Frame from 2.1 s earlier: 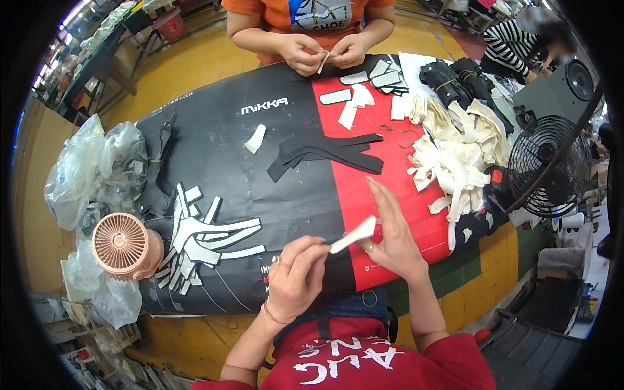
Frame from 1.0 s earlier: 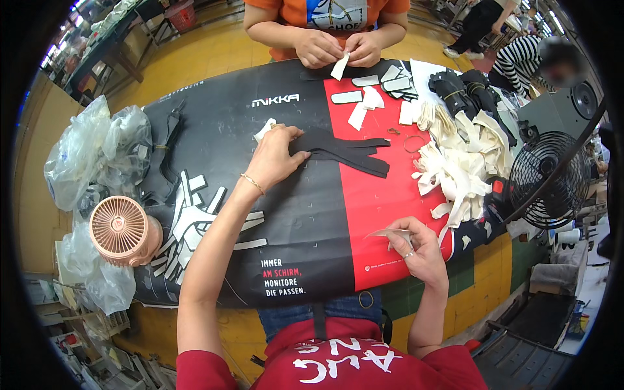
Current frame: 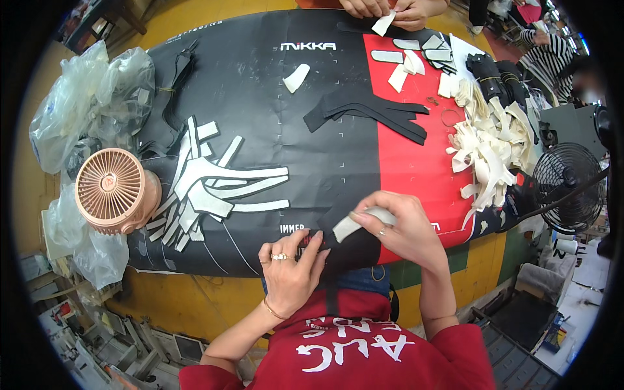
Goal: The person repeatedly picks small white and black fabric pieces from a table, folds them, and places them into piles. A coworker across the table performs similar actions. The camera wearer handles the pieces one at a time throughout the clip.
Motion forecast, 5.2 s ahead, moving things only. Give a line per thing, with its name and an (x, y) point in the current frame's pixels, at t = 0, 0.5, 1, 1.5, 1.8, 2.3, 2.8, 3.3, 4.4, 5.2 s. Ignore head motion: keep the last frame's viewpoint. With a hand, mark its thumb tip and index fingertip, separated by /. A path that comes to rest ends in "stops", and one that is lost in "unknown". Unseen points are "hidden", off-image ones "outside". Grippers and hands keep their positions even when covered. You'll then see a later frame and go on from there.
white curved fabric piece: (365, 216) (353, 211) (352, 212) (351, 210) (349, 210) (348, 208) (356, 204) (335, 208) (335, 208) (329, 209)
black curved fabric piece: (337, 214) (325, 214) (324, 214) (322, 213) (323, 212) (350, 197) (357, 193) (350, 213) (360, 212) (354, 216)
right hand: (359, 217)/(361, 212) (340, 209)/(348, 207) (341, 211)/(347, 209) (341, 211)/(346, 208) (339, 211)/(345, 204) (362, 204)/(371, 178) (359, 202)/(370, 179) (403, 212)/(410, 199) (400, 209)/(421, 194) (406, 223)/(402, 201)

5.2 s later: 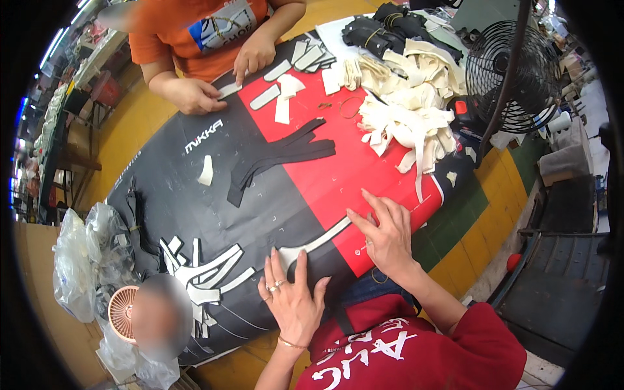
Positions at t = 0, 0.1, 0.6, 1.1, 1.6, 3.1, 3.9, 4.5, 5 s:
white curved fabric piece: (295, 253) (295, 254) (239, 272) (188, 265) stops
black curved fabric piece: (310, 252) (305, 257) (245, 272) hidden hidden hidden hidden hidden hidden
white curved fabric piece: hidden hidden (418, 148) (392, 199) (386, 204) (325, 162) (292, 233) stops
black curved fabric piece: hidden hidden (266, 153) (271, 157) (265, 147) (279, 217) (292, 234) stops
left hand: (324, 279)/(299, 256) (305, 274)/(288, 258) (232, 283)/(216, 274) (263, 191)/(258, 175) (265, 158)/(250, 141) (259, 241)/(247, 221) (309, 281)/(289, 262) stops
right hand: (370, 225)/(351, 210) (370, 225)/(353, 210) (414, 127)/(429, 117) (393, 204)/(390, 192) (385, 205)/(381, 200) (332, 161)/(329, 159) (286, 236)/(296, 227) stops

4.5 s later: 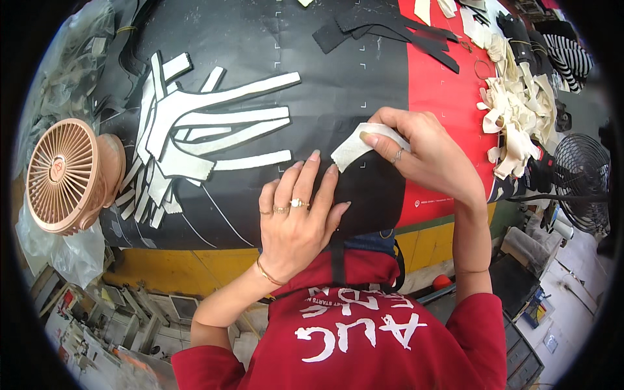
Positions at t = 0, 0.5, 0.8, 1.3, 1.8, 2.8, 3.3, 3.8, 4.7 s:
white curved fabric piece: (369, 135) (372, 133) (376, 132) (386, 127) (409, 122) (429, 132) (437, 147) (438, 149) (482, 159)
black curved fabric piece: (349, 132) (348, 132) (348, 133) (356, 121) (375, 115) (376, 126) (418, 130) (412, 129) (407, 143)
left hand: (333, 203)/(331, 171) (335, 205)/(336, 167) (337, 205)/(332, 166) (333, 206)/(332, 167) (377, 195)/(370, 131) (384, 186)/(376, 132) (404, 191)/(398, 129) (409, 191)/(403, 130) (390, 167)/(393, 120)
right hand: (366, 137)/(373, 135) (367, 136)/(371, 137) (379, 133)/(384, 116) (381, 131)/(391, 107) (382, 127)/(398, 122) (415, 129)/(421, 142) (408, 133)/(431, 140) (434, 126)/(436, 138) (448, 129)/(459, 123)

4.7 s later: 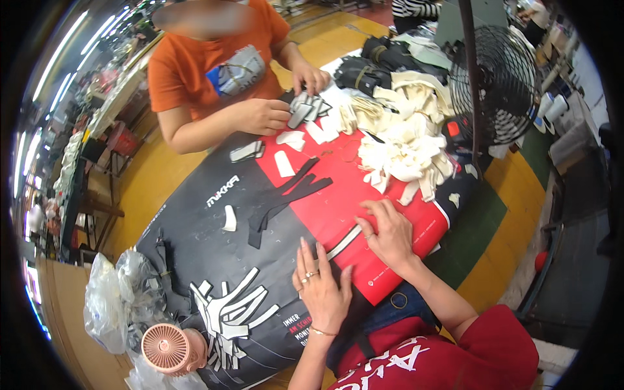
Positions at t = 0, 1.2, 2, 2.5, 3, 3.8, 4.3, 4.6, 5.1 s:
white curved fabric piece: (336, 250) (225, 318) stops
black curved fabric piece: (341, 252) (229, 305) hidden hidden hidden hidden hidden hidden hidden
black curved fabric piece: (273, 203) (266, 208) (266, 201) (318, 240) (330, 258) (328, 258) (326, 260) (329, 259) (335, 262)
bunch of cream fabric strips: (406, 159) (406, 159) (406, 159) (406, 159) (406, 159) (406, 159) (406, 159) (392, 143) (395, 146)
bundle of cream fabric pieces: (417, 97) (417, 97) (417, 97) (417, 97) (417, 97) (414, 94) (406, 68) (398, 76) (398, 76)
left hand: (351, 269)/(325, 246) (290, 276)/(262, 255) (286, 238)/(261, 223) (281, 251)/(257, 230) (348, 292)/(321, 265) (352, 289)/(326, 266) (351, 290)/(324, 266) stops
right hand: (362, 216)/(367, 204) (273, 206)/(278, 201) (275, 192)/(277, 190) (333, 248)/(321, 238) (387, 148)/(387, 137) (396, 119)/(428, 86) (402, 95)/(436, 71) (410, 130)/(438, 90) (424, 142)/(426, 127)

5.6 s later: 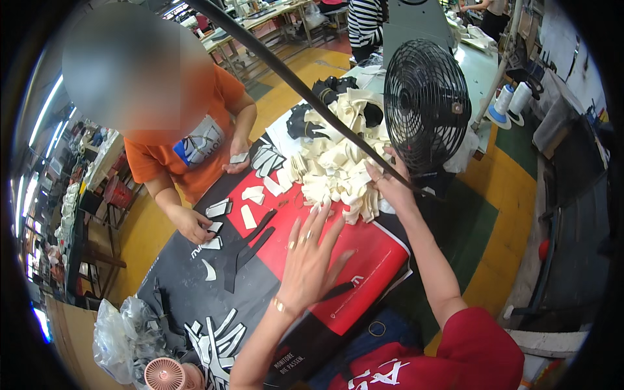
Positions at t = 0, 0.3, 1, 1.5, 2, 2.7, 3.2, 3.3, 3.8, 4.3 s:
bunch of cream fabric strips: (341, 187) (349, 181) (356, 200) (352, 207) (350, 193) (343, 204) stops
thin stack of cream curved pieces: hidden hidden hidden (364, 200) (455, 219) (315, 252) (312, 250) (314, 250) (321, 246) (355, 219)
left hand: (345, 253)/(339, 219) (361, 187)/(344, 167) (357, 203)/(351, 189) (357, 205)/(352, 190) (365, 197)/(346, 174) (333, 273)/(323, 264) (332, 277)/(328, 269) (333, 276)/(329, 269) (335, 272)/(333, 267) (258, 292)/(265, 285)
right hand: (370, 168)/(381, 153) (377, 183)/(385, 165) (359, 233)/(362, 210) (358, 207)/(368, 209) (460, 231)/(459, 223) (340, 268)/(327, 240) (343, 276)/(322, 244) (343, 275)/(324, 244) (344, 269)/(335, 236) (377, 230)/(369, 207)

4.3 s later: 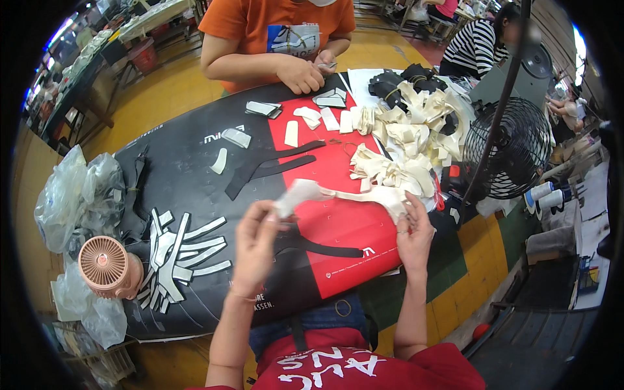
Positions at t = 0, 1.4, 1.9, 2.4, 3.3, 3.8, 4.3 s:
black curved fabric piece: (300, 242) (300, 242) (297, 239) (280, 243) (264, 234) stops
thin stack of cream curved pieces: (387, 197) (396, 199) (396, 199) (398, 200) (339, 205) (330, 217) (274, 206)
white curved fabric piece: (300, 191) (332, 313) (341, 241) (360, 215) stops
left hand: (274, 213)/(283, 209) (295, 306)/(312, 295) (294, 273)/(290, 242) (271, 273)/(267, 250) (327, 230)/(335, 226) (318, 238)/(319, 232) (260, 225)/(266, 223)
right hand: (403, 218)/(407, 194) (346, 295)/(322, 322) (348, 248)/(355, 250) (383, 213)/(396, 202) (349, 253)/(355, 239) (331, 247)/(341, 227) (457, 179)/(452, 176)

